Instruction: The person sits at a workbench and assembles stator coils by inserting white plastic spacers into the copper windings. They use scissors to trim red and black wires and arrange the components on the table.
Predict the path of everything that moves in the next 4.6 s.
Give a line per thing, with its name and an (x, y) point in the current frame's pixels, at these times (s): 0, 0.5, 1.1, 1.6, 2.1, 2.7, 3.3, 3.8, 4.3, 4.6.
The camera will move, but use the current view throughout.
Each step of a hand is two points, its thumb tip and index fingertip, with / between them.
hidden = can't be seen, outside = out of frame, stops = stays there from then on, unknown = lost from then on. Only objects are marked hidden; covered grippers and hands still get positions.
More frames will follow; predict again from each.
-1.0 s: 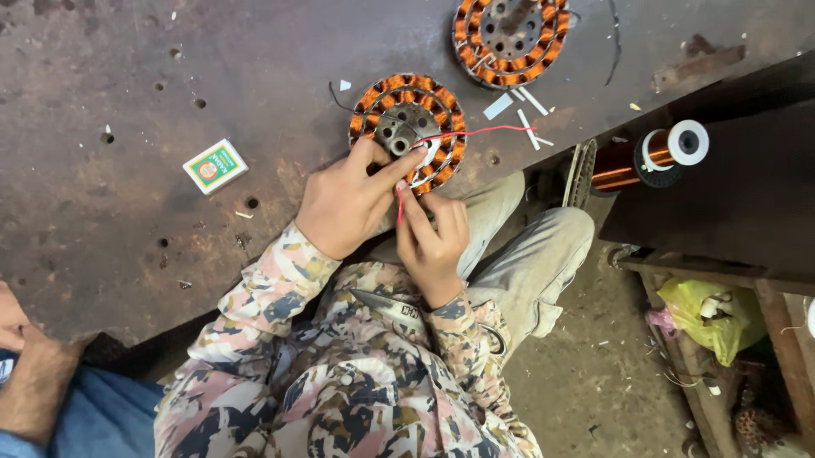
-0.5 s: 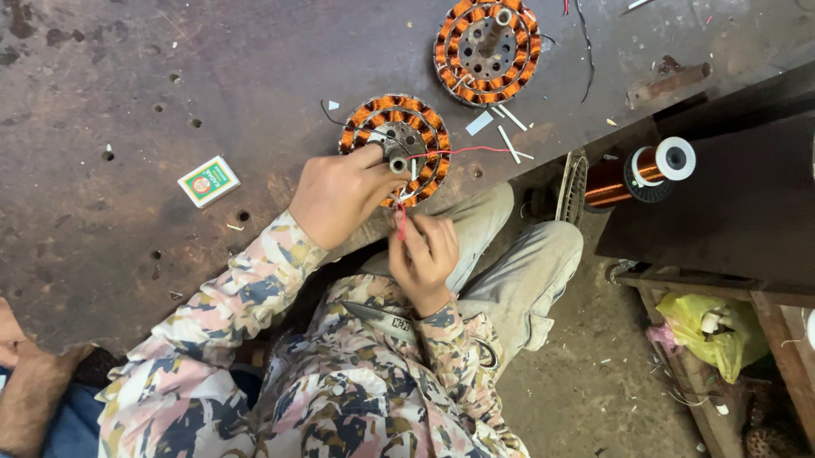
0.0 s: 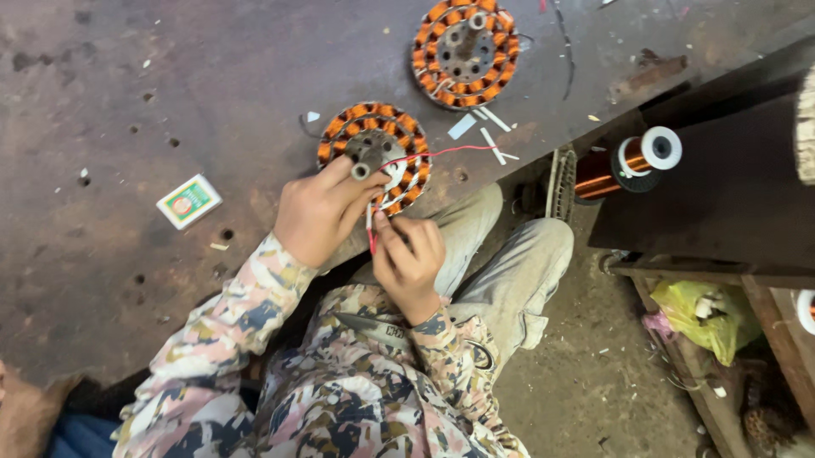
copper-wound stator with lead wires: (373, 158) (370, 159) (367, 157) (366, 155) (364, 153) (364, 150) (369, 156) (365, 154) (364, 142) (364, 147)
thin red lead wire: (373, 235) (370, 230) (365, 227) (365, 227) (370, 226) (364, 219) (377, 225) (385, 228) (379, 192) (371, 215)
left hand: (373, 193)/(382, 178) (374, 191)/(372, 181) (373, 186)/(369, 177) (372, 184)/(370, 174) (370, 184)/(364, 178) (364, 182)/(370, 153) (377, 190)/(380, 176) (375, 189)/(371, 178) (353, 179)/(347, 169) (355, 185)/(351, 173)
right hand: (380, 232)/(377, 217) (367, 235)/(373, 219) (367, 234)/(374, 220) (370, 236)/(372, 217) (370, 234)/(374, 221) (379, 227)/(374, 207) (372, 225)/(381, 226) (378, 222)/(386, 223) (387, 194)/(381, 174) (369, 193)/(374, 180)

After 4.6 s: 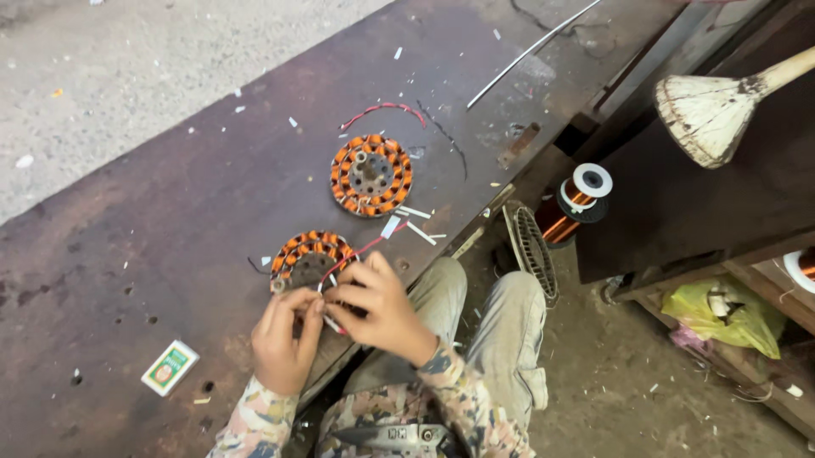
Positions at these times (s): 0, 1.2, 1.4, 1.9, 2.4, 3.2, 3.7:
thin red lead wire: (336, 326) (362, 293) (371, 286) (374, 277) (372, 277) (374, 279) (376, 284)
left hand: (317, 303)/(309, 294) (335, 350)/(334, 334) (330, 342)/(322, 336) (323, 337)/(321, 319) (320, 335)/(320, 316) (330, 327)/(320, 328) (324, 323)/(313, 324)
right hand: (330, 306)/(330, 294) (365, 292)/(371, 293) (385, 274)/(388, 274) (392, 261)/(393, 265) (377, 278)/(376, 273) (384, 280)/(388, 281) (385, 285)/(389, 285)

